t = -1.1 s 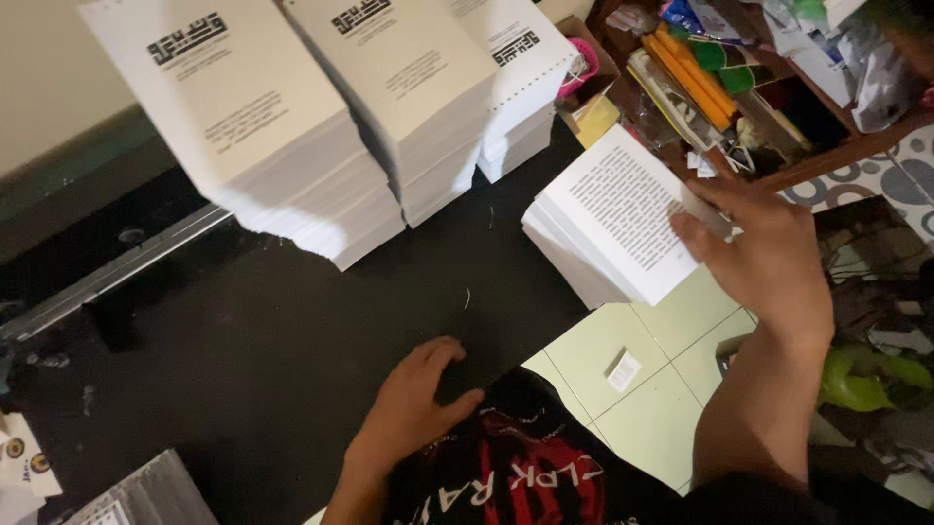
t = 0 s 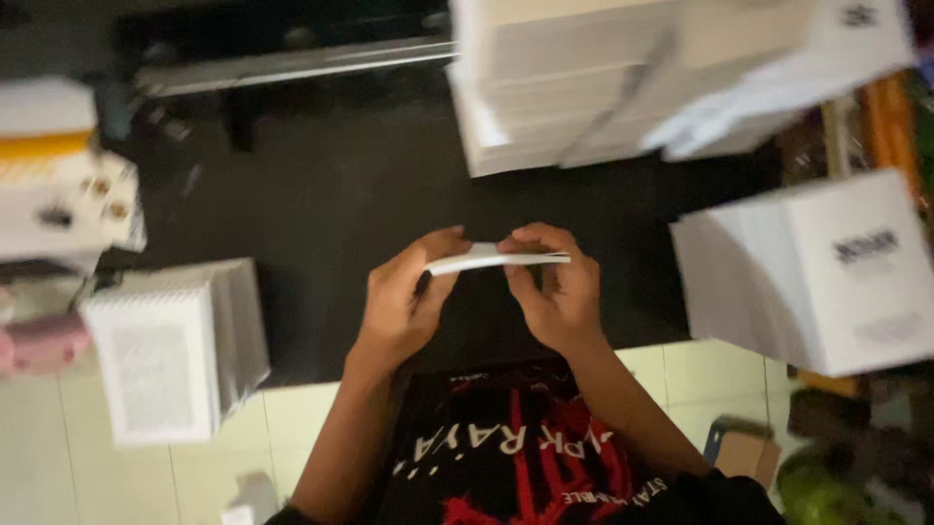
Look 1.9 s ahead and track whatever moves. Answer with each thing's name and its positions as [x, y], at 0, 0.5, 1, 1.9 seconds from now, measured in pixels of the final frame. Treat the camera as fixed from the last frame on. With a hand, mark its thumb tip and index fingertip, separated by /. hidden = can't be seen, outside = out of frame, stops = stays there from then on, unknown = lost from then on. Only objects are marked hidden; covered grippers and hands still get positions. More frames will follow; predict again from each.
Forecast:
thin bundle of printed pages: [496, 260] [431, 241] [450, 268] [408, 256]
left hand: [458, 268]/[469, 254] [411, 272]/[400, 265] [410, 288]/[415, 276] [386, 268]/[369, 268]
right hand: [510, 273]/[525, 244] [450, 265]/[460, 246] [440, 288]/[439, 220] [441, 256]/[445, 250]

